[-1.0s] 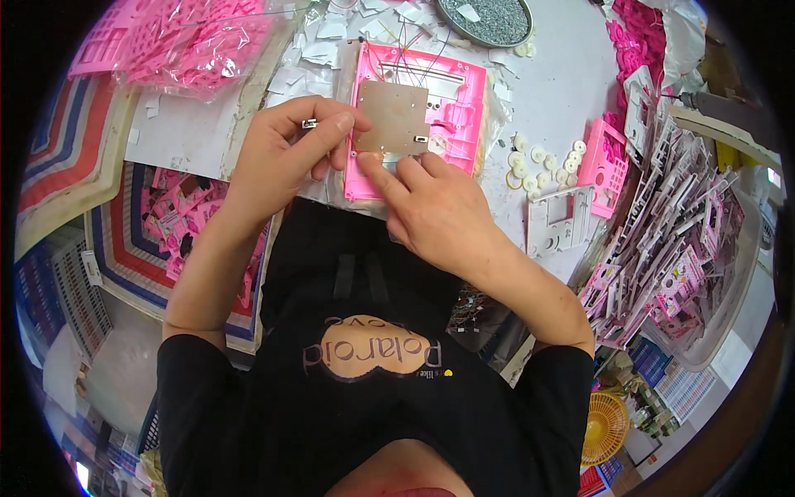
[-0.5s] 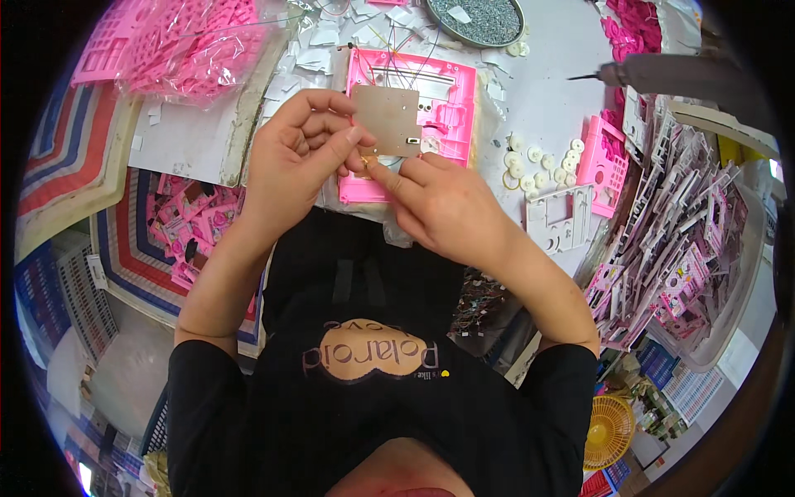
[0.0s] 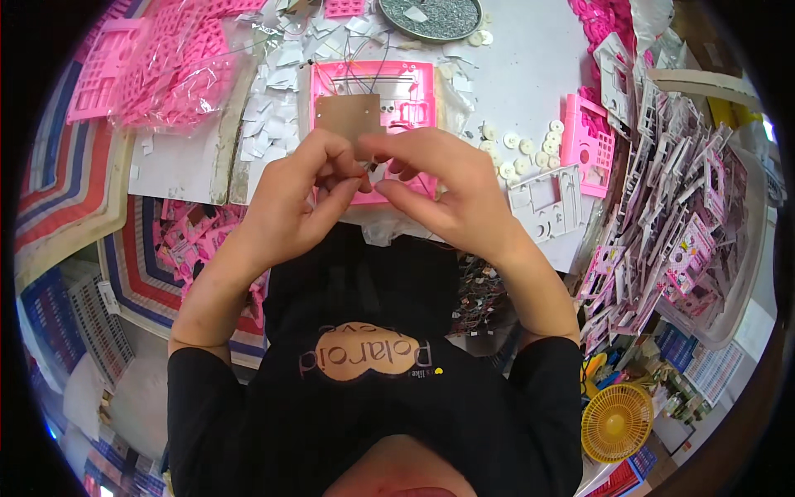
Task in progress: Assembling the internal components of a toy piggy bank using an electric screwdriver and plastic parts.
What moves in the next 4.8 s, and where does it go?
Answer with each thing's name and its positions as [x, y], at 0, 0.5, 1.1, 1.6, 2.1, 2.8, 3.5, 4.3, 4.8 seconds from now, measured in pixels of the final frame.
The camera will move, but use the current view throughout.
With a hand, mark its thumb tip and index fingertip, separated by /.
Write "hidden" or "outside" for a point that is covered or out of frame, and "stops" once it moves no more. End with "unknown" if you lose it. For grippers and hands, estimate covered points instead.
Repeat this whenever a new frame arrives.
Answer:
brown circuit board with attached wires: [348, 122] [348, 129] [352, 128] [349, 130] [354, 130] [343, 125] [343, 125] [330, 138] [344, 121]
left hand: [349, 181]/[348, 161] [321, 198]/[335, 177] [338, 220]/[352, 185] [378, 234]/[415, 200] [384, 237]/[412, 203] [315, 70]/[310, 56] [328, 69]/[339, 60] [352, 101]/[352, 93] [281, 130]/[294, 114]
right hand: [388, 180]/[376, 146] [417, 203]/[422, 195] [417, 208]/[415, 197] [432, 205]/[426, 189] [372, 88]/[397, 85] [346, 149]/[339, 138] [342, 173]/[334, 151] [347, 170]/[335, 151] [344, 158]/[331, 135]

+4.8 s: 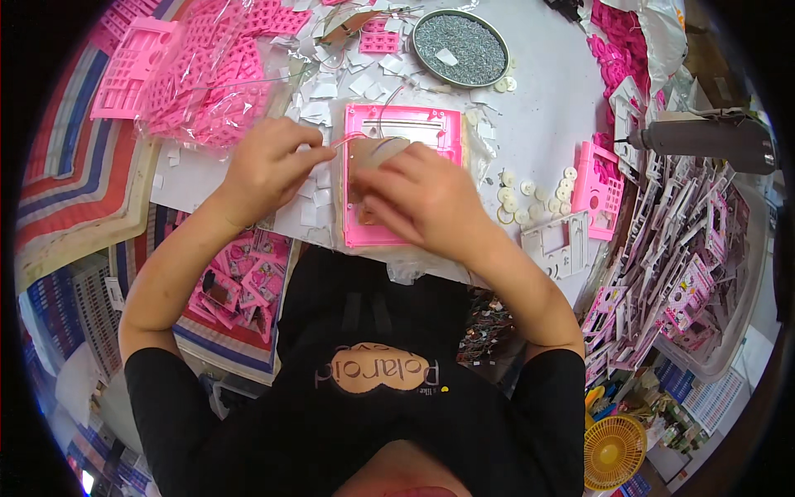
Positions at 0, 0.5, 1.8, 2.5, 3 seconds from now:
brown circuit board with attached wires: [375, 162] [378, 172] [381, 172] [381, 182] [381, 186]
left hand: [312, 162]/[327, 149] [321, 130]/[321, 121] [385, 137]/[392, 125] [403, 139]/[401, 133] [403, 149]/[401, 141]
right hand: [374, 198]/[363, 175] [359, 121]/[354, 113] [442, 133]/[421, 110] [419, 192]/[421, 186] [430, 179]/[434, 173]

